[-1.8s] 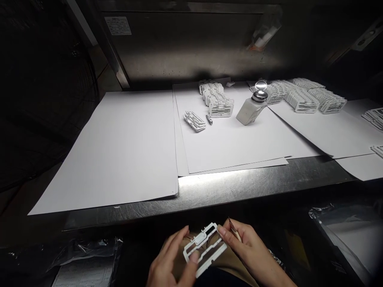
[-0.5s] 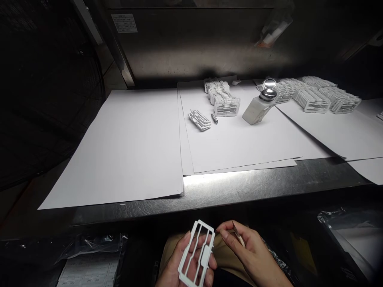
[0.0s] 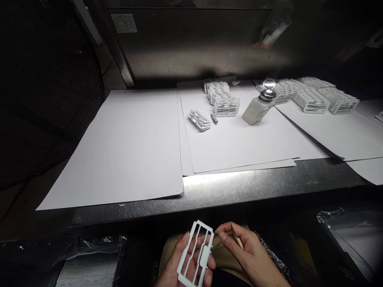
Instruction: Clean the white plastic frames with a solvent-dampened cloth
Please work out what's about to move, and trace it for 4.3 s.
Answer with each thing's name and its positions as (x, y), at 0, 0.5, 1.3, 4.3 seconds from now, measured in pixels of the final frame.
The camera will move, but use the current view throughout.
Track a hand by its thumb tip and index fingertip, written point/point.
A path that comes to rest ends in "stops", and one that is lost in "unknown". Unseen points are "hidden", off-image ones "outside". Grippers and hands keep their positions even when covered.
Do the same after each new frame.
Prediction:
white plastic frame: (196, 255) (201, 263) (202, 274) (194, 277)
cream utility knife: (236, 236) (238, 236) (238, 246) (239, 250)
left hand: (190, 230)/(212, 239) (198, 238)/(219, 256) (201, 247)/(220, 261) (196, 250)/(209, 269)
right hand: (219, 229)/(218, 240) (219, 234)/(219, 249) (223, 253)/(223, 265) (221, 260)/(219, 270)

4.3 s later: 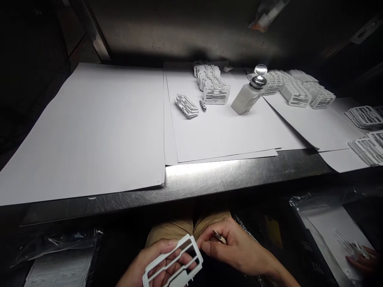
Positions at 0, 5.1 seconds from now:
cream utility knife: (219, 237) (265, 143)
right hand: (201, 247)/(199, 257) (245, 135)/(238, 136)

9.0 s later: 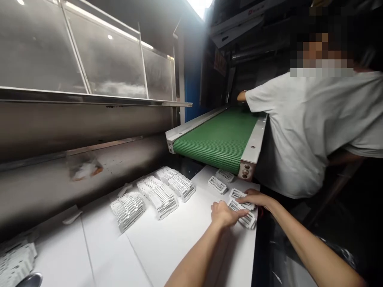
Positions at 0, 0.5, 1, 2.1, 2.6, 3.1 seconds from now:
stack of white plastic frames: (242, 214) outside hidden hidden hidden hidden
stack of white plastic frames: (243, 199) (212, 247) outside outside stops

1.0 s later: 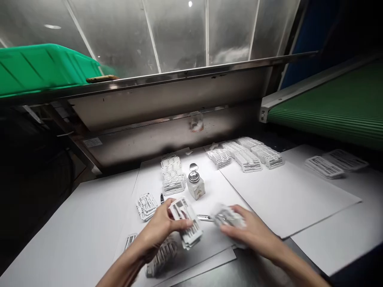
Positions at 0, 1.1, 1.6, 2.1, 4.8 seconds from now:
stack of white plastic frames: (186, 222) hidden hidden hidden (183, 229)
stack of white plastic frames: (229, 221) (205, 224) stops
stack of white plastic frames: (324, 167) (324, 167) (325, 166) (319, 163) (224, 214)
stack of white plastic frames: (346, 159) (346, 159) (346, 159) (346, 159) (269, 213)
right hand: (217, 228)/(222, 219) (215, 209)/(225, 197) (326, 158)/(330, 159) (311, 159)/(314, 162) (267, 200)/(269, 199)

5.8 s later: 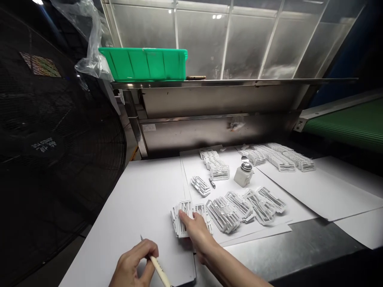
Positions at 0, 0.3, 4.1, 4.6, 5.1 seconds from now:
cream utility knife: hidden (173, 269) (287, 219) stops
stack of white plastic frames: (183, 218) (188, 218) (198, 218) stops
right hand: (180, 210)/(188, 213) (187, 213)/(196, 214) (330, 234)/(326, 244) (254, 278)/outside (257, 281)/outside

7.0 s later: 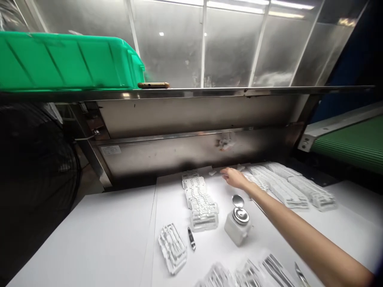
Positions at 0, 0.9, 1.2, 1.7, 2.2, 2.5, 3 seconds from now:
small white cloth: (213, 172) (240, 212) (241, 209) stops
right hand: (220, 176)/(219, 172) (244, 211)/(242, 218) (246, 207)/(241, 208) (248, 206)/(244, 211) (247, 209)/(248, 219) stops

